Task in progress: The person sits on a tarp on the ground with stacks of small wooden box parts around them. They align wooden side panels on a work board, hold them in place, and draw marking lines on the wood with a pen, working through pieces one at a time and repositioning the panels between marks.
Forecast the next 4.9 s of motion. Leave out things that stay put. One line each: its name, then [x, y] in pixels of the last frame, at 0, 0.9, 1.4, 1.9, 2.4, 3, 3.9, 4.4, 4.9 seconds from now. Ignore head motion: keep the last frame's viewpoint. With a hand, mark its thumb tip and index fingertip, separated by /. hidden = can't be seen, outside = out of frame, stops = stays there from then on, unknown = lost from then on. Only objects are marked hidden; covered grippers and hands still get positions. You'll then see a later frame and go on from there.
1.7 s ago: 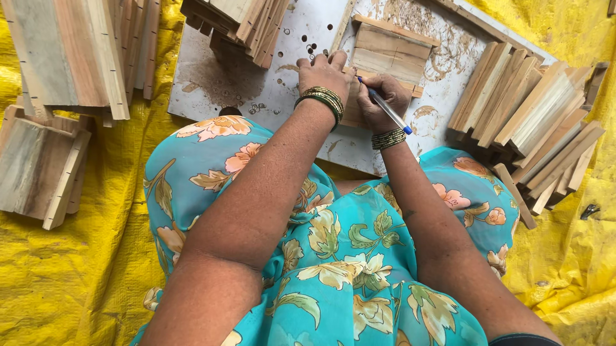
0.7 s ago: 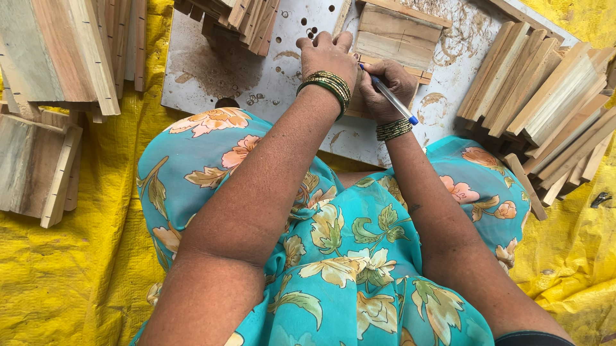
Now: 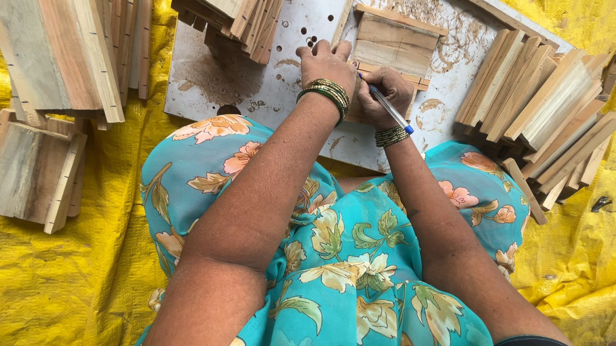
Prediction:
ballpoint pen with blue cap: [388, 107] [387, 106] [387, 105] [387, 107] [388, 107] [388, 107] [386, 104] [459, 121] [419, 129]
wooden side panel with two rails: [358, 105] [358, 105] [358, 104] [359, 106] [358, 105] [358, 105] [357, 104] [367, 94] [368, 89]
left hand: [345, 81]/[342, 69] [343, 81]/[341, 71] [344, 81]/[342, 71] [346, 82]/[343, 70] [349, 83]/[344, 70] [350, 78]/[344, 67] [349, 79]/[343, 70] [321, 65]/[321, 58] [331, 95]/[331, 76]
right hand: [363, 81]/[368, 80] [364, 78]/[368, 77] [363, 79]/[368, 78] [362, 79]/[367, 79] [363, 80]/[368, 80] [364, 79]/[367, 79] [364, 78]/[367, 76] [445, 85]/[432, 83] [406, 102]/[400, 94]

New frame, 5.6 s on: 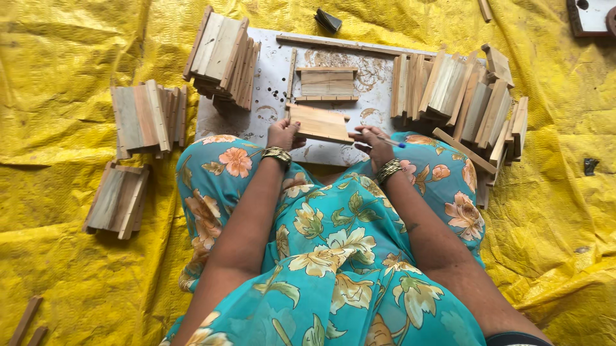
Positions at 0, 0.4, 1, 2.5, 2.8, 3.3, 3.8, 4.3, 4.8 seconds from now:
ballpoint pen with blue cap: [387, 140] [389, 134] [394, 134] [514, 135] [532, 182] [566, 268] [452, 202] [344, 139] [378, 131]
wooden side panel with two rails: [319, 124] [92, 152] [105, 198] hidden hidden hidden [104, 206] stops
pale wooden side panel with two rails: hidden hidden hidden [508, 128] [539, 144] [539, 223] [429, 127] [321, 132] [330, 131]
left hand: [304, 113]/[306, 113] [99, 177]/[80, 170] [109, 213]/[104, 208] [192, 140]/[194, 131] [193, 142]/[196, 134] [190, 141]/[193, 132] [241, 131]/[247, 122] [275, 130]/[280, 125] [296, 149]/[292, 138]
right hand: [360, 121]/[352, 120] [363, 119]/[356, 119] [366, 120]/[359, 118] [507, 120]/[527, 132] [558, 141]/[540, 136] [565, 240]/[540, 217] [448, 150]/[444, 123] [346, 144]/[320, 127] [368, 127]/[367, 117]

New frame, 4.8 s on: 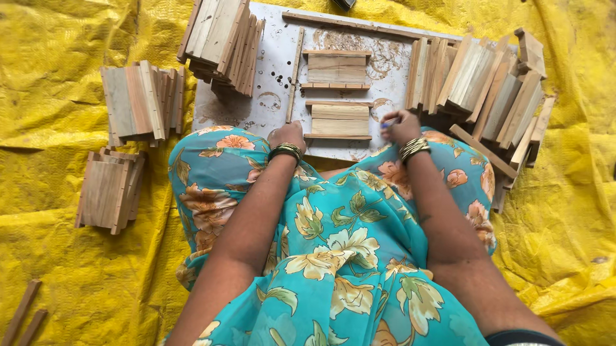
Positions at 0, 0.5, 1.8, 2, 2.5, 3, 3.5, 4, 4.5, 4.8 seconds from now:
ballpoint pen with blue cap: [391, 122] [377, 127] [376, 121] [376, 121] [376, 121] [376, 121] [376, 120] [385, 112] [375, 105] [376, 106]
pale wooden side panel with two rails: [339, 120] [338, 114] [338, 110] [337, 109] [338, 108] [337, 108] [338, 108] [338, 109] [338, 111] [336, 115]
left hand: [302, 138]/[298, 126] [307, 127]/[304, 123] [303, 122]/[305, 120] [303, 122]/[305, 120] [301, 123]/[306, 120] [301, 122]/[305, 120] [300, 122]/[305, 119] [317, 133]/[306, 92] [319, 134]/[312, 76] [318, 138]/[309, 81]
right hand: [380, 117]/[379, 107] [366, 117]/[365, 106] [367, 113]/[366, 101] [367, 113]/[366, 101] [368, 114]/[367, 102] [366, 113]/[366, 102] [367, 113]/[366, 101] [380, 103]/[377, 93] [371, 89]/[370, 83] [373, 91]/[370, 87]

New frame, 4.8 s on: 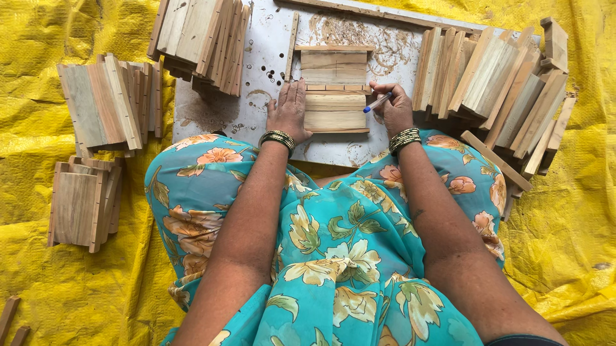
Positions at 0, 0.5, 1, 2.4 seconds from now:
ballpoint pen with blue cap: [378, 102] [422, 114] [404, 110] [401, 116]
pale wooden side panel with two rails: [335, 111] [334, 114] [335, 122] [338, 125]
left hand: [314, 136]/[305, 73] [357, 147]/[358, 93] [354, 153]/[362, 101] [359, 137]/[368, 109]
right hand: [376, 85]/[373, 81] [407, 75]/[397, 79] [376, 96]/[376, 93] [376, 104]/[378, 102]

